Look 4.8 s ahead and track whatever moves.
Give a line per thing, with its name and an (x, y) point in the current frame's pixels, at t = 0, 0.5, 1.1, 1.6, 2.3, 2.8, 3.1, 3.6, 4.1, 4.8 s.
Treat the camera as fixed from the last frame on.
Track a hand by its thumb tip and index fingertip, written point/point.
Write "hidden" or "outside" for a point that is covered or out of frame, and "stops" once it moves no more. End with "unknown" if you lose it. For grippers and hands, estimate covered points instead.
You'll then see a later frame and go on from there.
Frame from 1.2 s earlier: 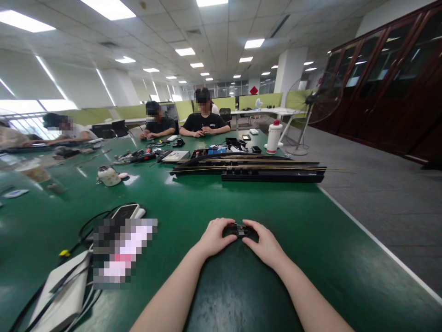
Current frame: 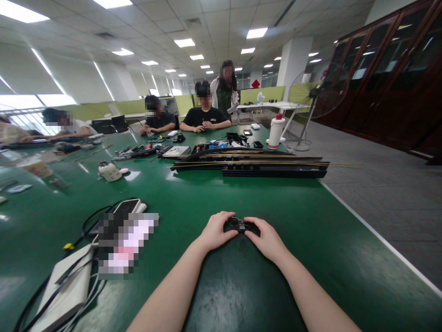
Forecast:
small USB receiver: (242, 225) (242, 225) (242, 226) (242, 226) (242, 229) (242, 228) (247, 223) (250, 218) (254, 214) (258, 213)
right hand: (248, 232)/(243, 220) (247, 231)/(243, 219) (247, 232)/(243, 220) (245, 232)/(242, 221) (244, 234)/(240, 226) (244, 232)/(241, 225) (247, 228)/(245, 220) (250, 222)/(251, 215) (255, 217)/(255, 212) (260, 213)/(260, 210)

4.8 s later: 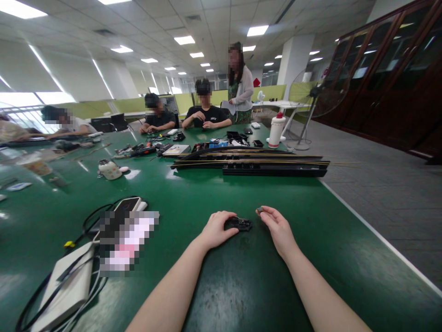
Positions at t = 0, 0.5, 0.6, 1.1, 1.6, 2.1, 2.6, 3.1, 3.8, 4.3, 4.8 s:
small USB receiver: (258, 211) (259, 211) (259, 211) (259, 211) (258, 211) (257, 212) (251, 216) (241, 226) stops
right hand: (261, 212)/(261, 208) (262, 212)/(262, 208) (262, 212)/(262, 208) (261, 212)/(262, 208) (260, 213)/(261, 208) (258, 214)/(259, 209) (251, 220)/(252, 214) (244, 230)/(239, 224) (248, 230)/(243, 217) stops

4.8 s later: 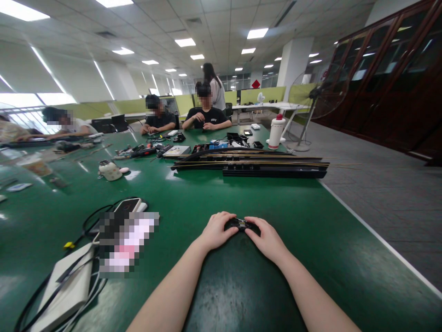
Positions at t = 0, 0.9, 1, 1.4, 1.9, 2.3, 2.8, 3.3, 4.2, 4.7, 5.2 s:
small USB receiver: (242, 225) (244, 228) (244, 228) (244, 228) (244, 227) (248, 221) (253, 214) (258, 211) (259, 211) (256, 214) (243, 227)
right hand: (248, 229)/(244, 219) (245, 234)/(242, 226) (245, 234)/(242, 226) (245, 233)/(242, 227) (246, 231)/(243, 225) (249, 225)/(248, 220) (253, 219)/(255, 214) (260, 213)/(260, 209) (261, 213)/(261, 208) (257, 216)/(257, 211) (245, 230)/(241, 222)

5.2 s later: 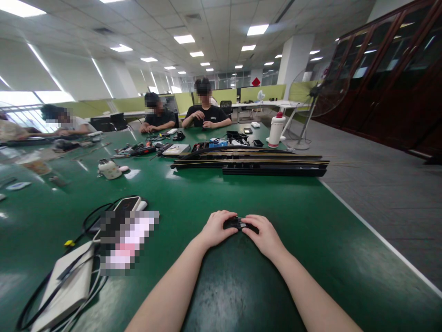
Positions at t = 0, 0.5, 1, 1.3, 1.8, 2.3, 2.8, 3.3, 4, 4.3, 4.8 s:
small USB receiver: (242, 225) (242, 226) (241, 222) (242, 221) (242, 221) (242, 221) (242, 224) (241, 223) (241, 224) (243, 225) (248, 218)
right hand: (244, 228)/(240, 220) (243, 230)/(240, 222) (248, 227)/(245, 213) (253, 224)/(246, 214) (254, 224)/(246, 215) (255, 224)/(246, 215) (255, 225)/(246, 216) (256, 225)/(245, 219) (243, 228)/(240, 220) (243, 229)/(240, 223) (250, 221)/(249, 215)

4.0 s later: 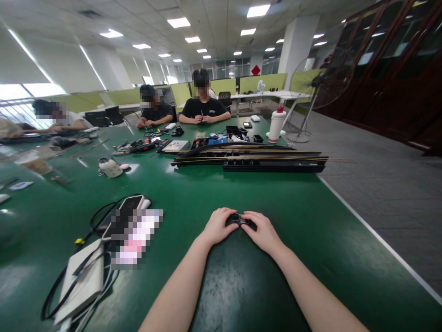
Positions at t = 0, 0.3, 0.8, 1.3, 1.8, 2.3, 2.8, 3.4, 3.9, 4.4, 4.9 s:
small USB receiver: (242, 221) (244, 222) (249, 216) (259, 208) (262, 206) (263, 206) (255, 208) (242, 221) stops
right hand: (244, 224)/(241, 217) (244, 226)/(241, 220) (250, 218)/(249, 213) (260, 211)/(261, 207) (265, 208)/(266, 204) (265, 208)/(266, 205) (256, 212)/(257, 207) (244, 224)/(240, 218) (244, 225)/(240, 216) (249, 222)/(245, 213) (248, 222)/(244, 213)

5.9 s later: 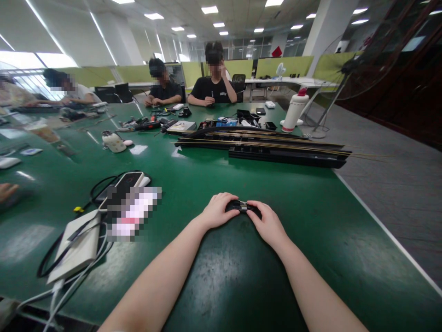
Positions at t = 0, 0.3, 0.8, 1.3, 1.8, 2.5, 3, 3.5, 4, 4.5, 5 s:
small USB receiver: (244, 207) (244, 207) (243, 209) (244, 212) (249, 204) (263, 196) (265, 196) (266, 196) (265, 196) (250, 203) (243, 209)
right hand: (249, 211)/(246, 203) (249, 211)/(246, 204) (246, 213)/(244, 205) (244, 214)/(242, 208) (249, 208)/(248, 202) (264, 199)/(265, 194) (267, 199)/(267, 193) (269, 198)/(268, 193) (268, 198)/(268, 193) (251, 206)/(251, 199) (245, 212)/(241, 206)

